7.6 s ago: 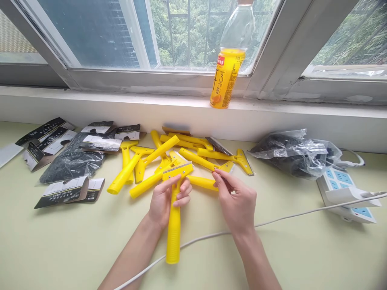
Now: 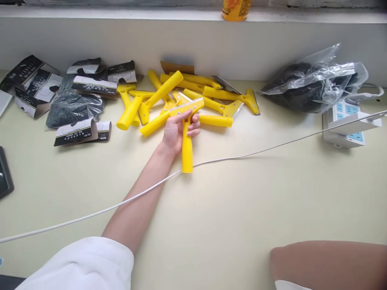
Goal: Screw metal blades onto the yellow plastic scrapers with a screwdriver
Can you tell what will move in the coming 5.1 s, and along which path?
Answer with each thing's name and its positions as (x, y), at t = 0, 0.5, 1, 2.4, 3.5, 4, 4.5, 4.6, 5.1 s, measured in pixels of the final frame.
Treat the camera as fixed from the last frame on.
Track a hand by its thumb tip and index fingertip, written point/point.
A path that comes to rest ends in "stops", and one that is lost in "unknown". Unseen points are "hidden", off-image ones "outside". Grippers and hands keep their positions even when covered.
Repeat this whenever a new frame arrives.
yellow plastic scraper: (187, 135) (193, 144) (195, 146) (189, 143) (186, 140) stops
small screwdriver: hidden (257, 101) (241, 102) (218, 109) (214, 116) stops
left hand: (194, 113)/(193, 113) (210, 125)/(207, 128) (213, 127)/(210, 132) (207, 126)/(204, 127) (200, 112)/(198, 121) stops

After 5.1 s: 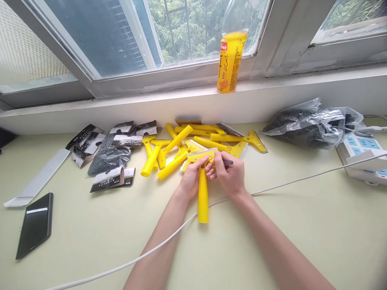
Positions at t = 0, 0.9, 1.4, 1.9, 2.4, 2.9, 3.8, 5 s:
left hand: (210, 157)/(209, 165) (210, 156)/(209, 166) (210, 156)/(209, 168) (210, 156)/(209, 167) (210, 157)/(209, 167) (210, 157)/(209, 167) (210, 156)/(210, 166) (201, 154)/(208, 161)

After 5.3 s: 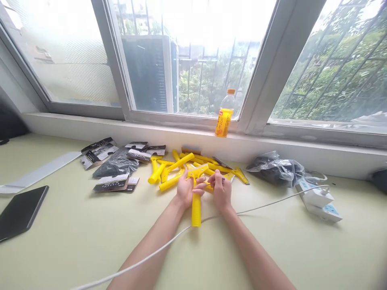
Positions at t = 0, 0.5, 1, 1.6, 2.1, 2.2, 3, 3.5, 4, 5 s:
yellow plastic scraper: (197, 195) (201, 199) (188, 191) (200, 212) stops
small screwdriver: (216, 178) (238, 192) (247, 212) (242, 204) (241, 206) (242, 205) (241, 206) (241, 207) (239, 208) (236, 207)
left hand: (192, 168)/(200, 175) (200, 175)/(201, 181) (206, 169)/(200, 178) (217, 200)/(214, 202) (218, 200)/(213, 200) (218, 200)/(214, 200) (217, 202)/(214, 203) (217, 203)/(214, 202) (215, 203)/(213, 201) (214, 201)/(212, 200)
right hand: (217, 171)/(211, 185) (243, 178)/(232, 194) (260, 198)/(249, 211) (247, 199)/(238, 202) (245, 200)/(236, 206) (246, 200)/(237, 206) (245, 199)/(236, 206) (244, 200)/(240, 213) (239, 201)/(245, 217) (235, 204)/(242, 218)

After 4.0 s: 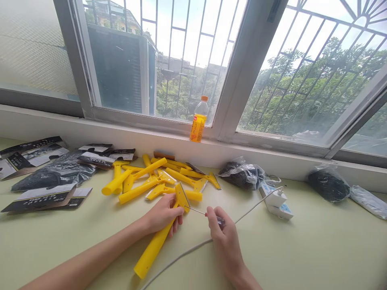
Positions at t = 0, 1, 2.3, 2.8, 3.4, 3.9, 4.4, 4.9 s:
right hand: (208, 208)/(214, 226) (205, 212)/(211, 227) (205, 211)/(209, 225) (207, 208)/(215, 229) (205, 210)/(209, 220) (207, 209)/(208, 218) (207, 208)/(209, 226) (207, 210)/(206, 219)

